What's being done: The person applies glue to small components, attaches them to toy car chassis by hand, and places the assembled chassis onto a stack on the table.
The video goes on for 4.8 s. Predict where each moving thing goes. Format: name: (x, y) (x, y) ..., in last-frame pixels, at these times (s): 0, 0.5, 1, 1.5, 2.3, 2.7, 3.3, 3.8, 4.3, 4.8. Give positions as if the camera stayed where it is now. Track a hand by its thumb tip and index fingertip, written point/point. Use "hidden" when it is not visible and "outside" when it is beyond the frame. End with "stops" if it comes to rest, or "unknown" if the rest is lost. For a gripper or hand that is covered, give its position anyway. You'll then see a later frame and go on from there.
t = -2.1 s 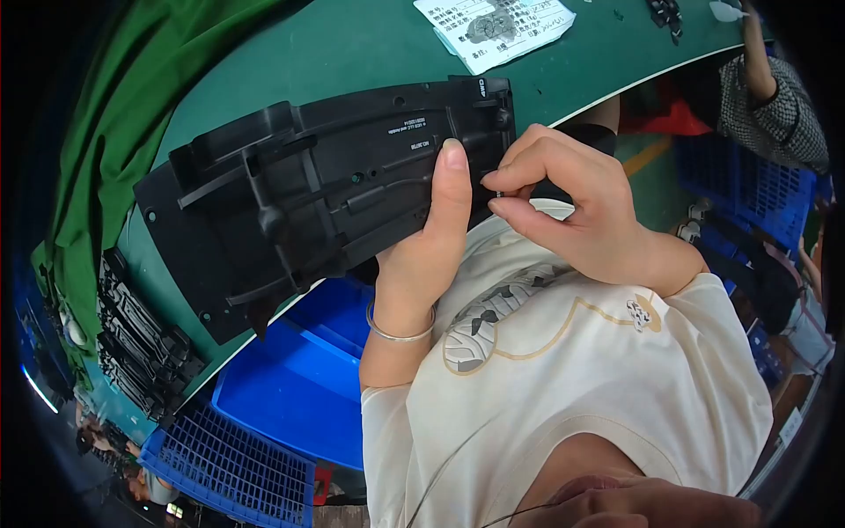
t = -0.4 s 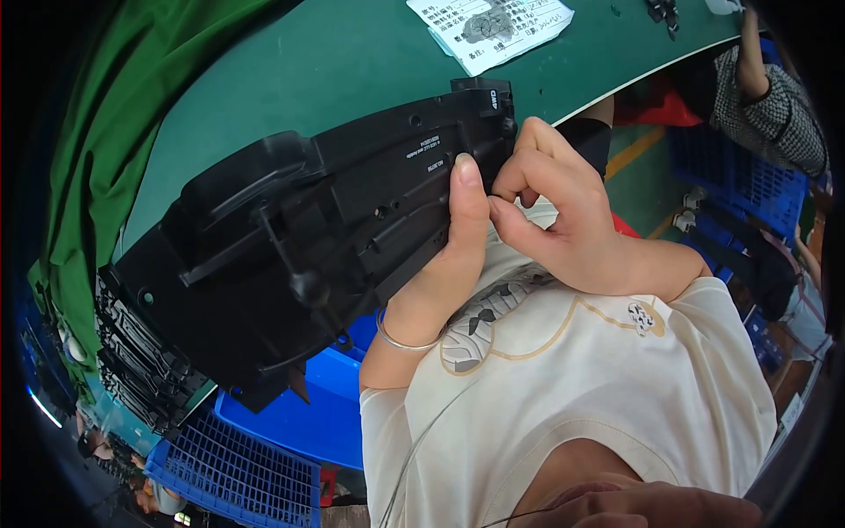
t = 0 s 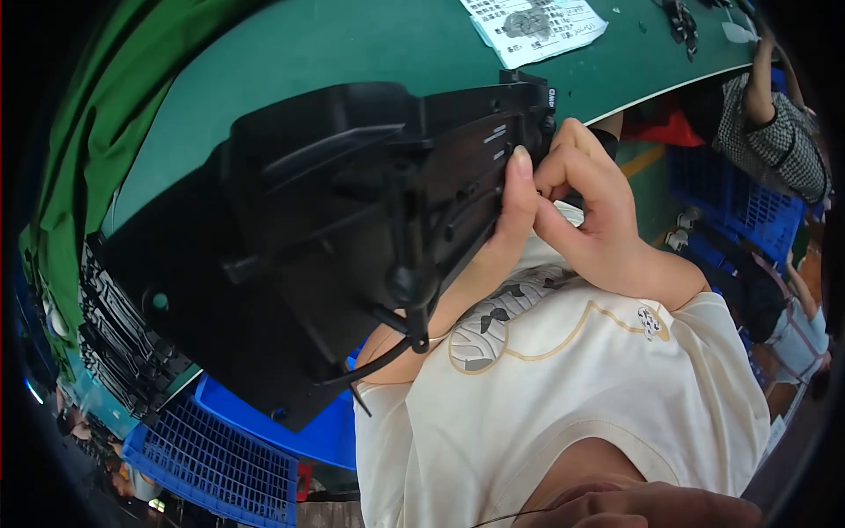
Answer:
black toy car chassis: (363, 231) (367, 228) (381, 238) (379, 240) (378, 222) (370, 223) (363, 184) (383, 129) (290, 347) (106, 393)
small black plastic flap: (540, 194) hidden hidden hidden hidden hidden (562, 194) (605, 169) hidden hidden
left hand: (526, 155)/(528, 155) (528, 171)/(520, 155) (521, 156)/(510, 131) (522, 159)/(510, 133) (526, 167)/(514, 155) (521, 166)/(509, 147) (519, 163)/(545, 146) (593, 256)/(572, 215) (303, 357)/(170, 342) (115, 347)/(102, 383)
right hand: (527, 204)/(543, 194) (536, 109)/(544, 111) (533, 111)/(542, 114) (529, 112)/(542, 114) (537, 110)/(546, 115) (524, 111)/(539, 111) (592, 130)/(574, 107) (632, 122)/(587, 103) (576, 161)/(511, 132) outside

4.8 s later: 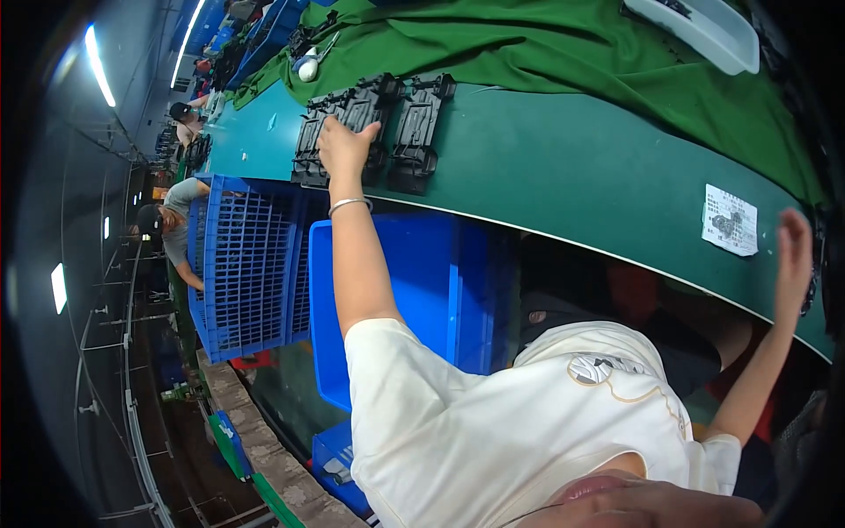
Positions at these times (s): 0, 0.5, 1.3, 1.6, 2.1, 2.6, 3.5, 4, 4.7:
black toy car chassis: hidden hidden (770, 295) (697, 267) (716, 244) (736, 229) (660, 221) (650, 221) (636, 222)
small black plastic flap: hidden hidden hidden hidden hidden hidden (794, 261) (737, 231) (720, 218)
left hand: (376, 126)/(333, 122) (380, 133)/(339, 119) (743, 357)/(760, 316) (717, 287)/(720, 253) (699, 215)/(739, 187) (679, 331)/(703, 298) (679, 232)/(678, 212) (681, 240)/(678, 215) (679, 246)/(677, 218)

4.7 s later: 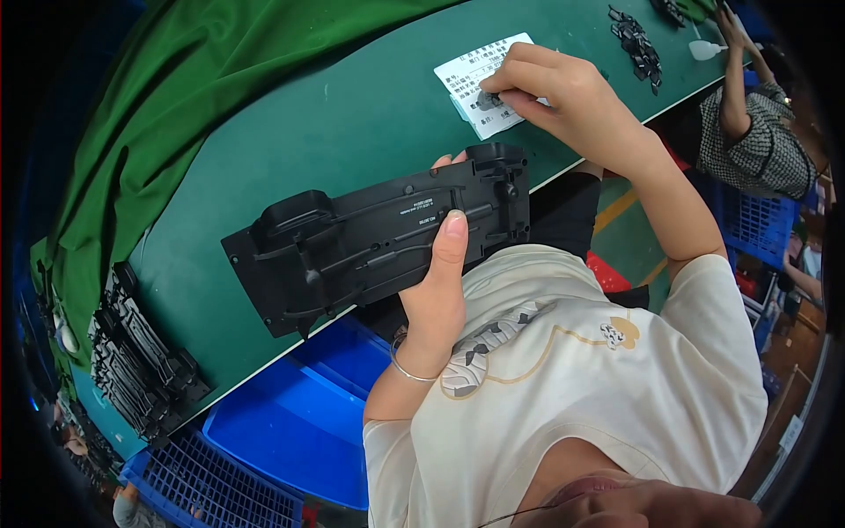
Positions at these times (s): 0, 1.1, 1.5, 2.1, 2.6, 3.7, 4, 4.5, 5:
black toy car chassis: (380, 240) (384, 239) (387, 241) (388, 251) (385, 249) (390, 268) (389, 273) (389, 276) (397, 283)
small black plastic flap: (488, 94) (536, 90) (557, 101) (507, 170) (492, 168) (494, 169) (496, 171) (507, 178) (506, 177)
left hand: (464, 213)/(429, 161) (466, 211)/(436, 162) (467, 210)/(440, 165) (477, 210)/(442, 163) (481, 210)/(449, 162) (492, 214)/(469, 163) (492, 220)/(478, 166) (494, 225)/(483, 168) (495, 227)/(477, 172)
right hand: (511, 98)/(497, 86) (547, 98)/(539, 81) (574, 113)/(562, 96) (519, 183)/(519, 163) (507, 182)/(500, 160) (496, 178)/(510, 173) (501, 178)/(513, 177) (507, 189)/(521, 184) (505, 186)/(521, 184)

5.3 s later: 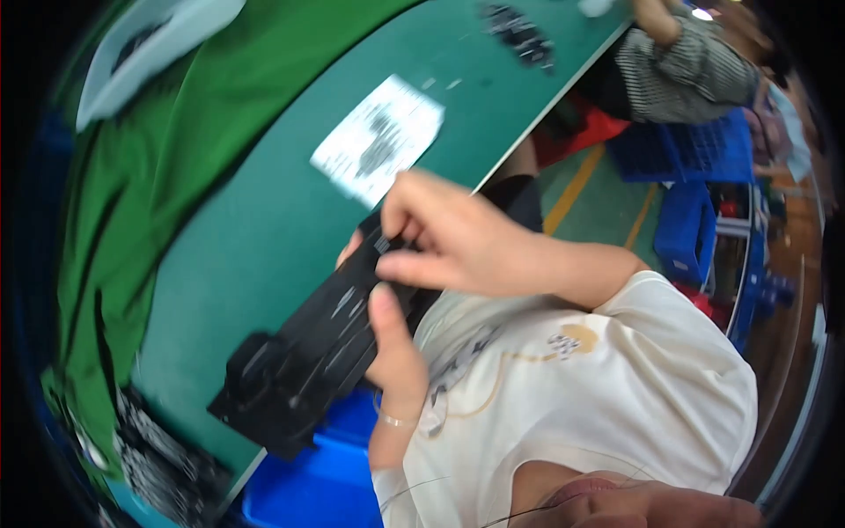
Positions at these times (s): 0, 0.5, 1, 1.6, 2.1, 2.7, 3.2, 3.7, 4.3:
black toy car chassis: (323, 341) (323, 316) (321, 318) (315, 325) (315, 326) (315, 325) hidden hidden (318, 319)
small white glue bottle: (595, 5) (595, 5) (530, 38) (430, 127) (423, 128) (420, 127) (411, 125) (406, 120) (466, 59)
left hand: (387, 286)/(359, 242) (364, 285)/(323, 256) (367, 283)/(327, 254) (365, 281)/(325, 255) (364, 283)/(323, 256) (372, 280)/(328, 251) unknown
right hand: (394, 265)/(401, 229) (589, 7)/(610, 10) (528, 58)/(523, 35) (455, 134)/(443, 108) (451, 130)/(438, 107) (449, 127)/(435, 105) (443, 120)/(430, 103) (446, 110)/(429, 95) (491, 75)/(476, 48)

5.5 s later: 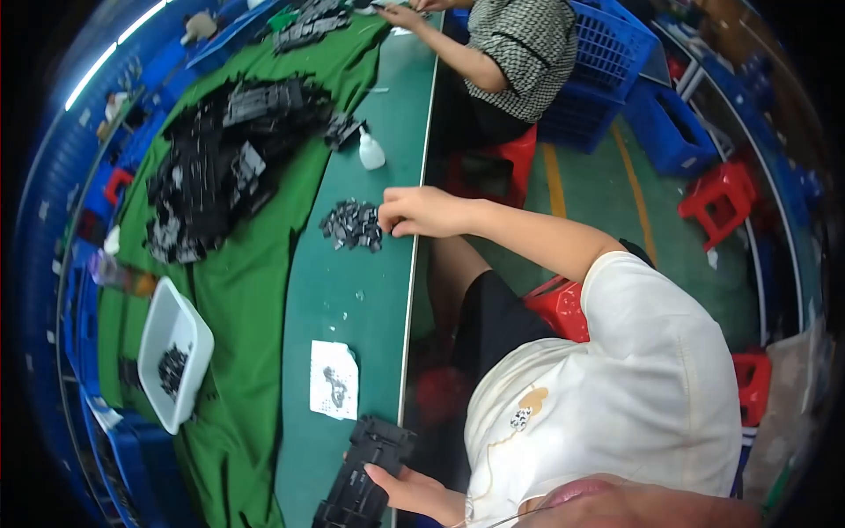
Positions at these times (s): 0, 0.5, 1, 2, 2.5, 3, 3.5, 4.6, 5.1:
black toy car chassis: (363, 478) (359, 487) (362, 490) (383, 489) (384, 488) (382, 489) (371, 489) stops
small black plastic flap: hidden hidden (371, 433) (361, 438) stops
small black plastic flap: (384, 227) (387, 250) (347, 393) (331, 396) (334, 394) (324, 390) (394, 447) (402, 460) (402, 459)
left hand: (368, 467)/(349, 456) (368, 464)/(352, 451) (367, 462)/(348, 453) (373, 459)/(351, 439) (371, 460)/(350, 440) (371, 459)/(350, 438) (368, 465)/(354, 458) (369, 462)/(359, 453) (371, 462)/(359, 453)
right hand: (399, 235)/(393, 229) (392, 249)/(388, 246) (354, 385)/(340, 387) (340, 391)/(328, 395) (340, 386)/(327, 393) (332, 390)/(319, 386) (404, 444)/(387, 444) (411, 457)/(395, 458) (413, 456)/(395, 457)

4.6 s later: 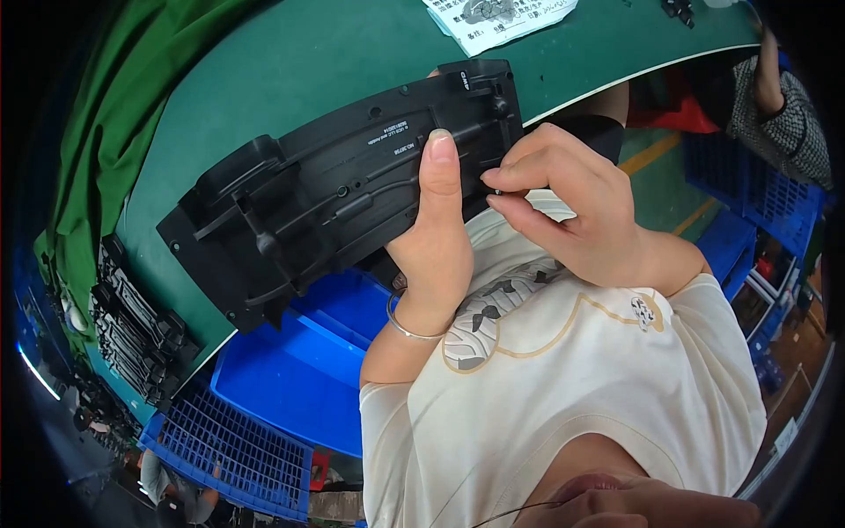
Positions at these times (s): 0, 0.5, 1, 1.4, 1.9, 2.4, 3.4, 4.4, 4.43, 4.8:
black toy car chassis: (346, 191) (341, 195) (344, 198) (344, 203) (343, 202) (374, 123) (115, 437) (117, 397) stops
left hand: (439, 139)/(419, 110) (438, 143)/(419, 111) (442, 143)/(433, 111) (451, 136)/(448, 88) (460, 137)/(445, 88) (421, 187)/(404, 120) (135, 408)/(133, 434) (118, 382)/(113, 400) (112, 387)/(105, 403) (347, 177)/(320, 163)
right hand: (503, 199)/(505, 180) (503, 200)/(497, 177) (498, 193)/(519, 189) (499, 191)/(516, 188) (501, 194)/(516, 186) (556, 102)/(508, 78) (543, 69)/(512, 70) (617, 68)/(604, 37) (638, 46)/(626, 13) unknown

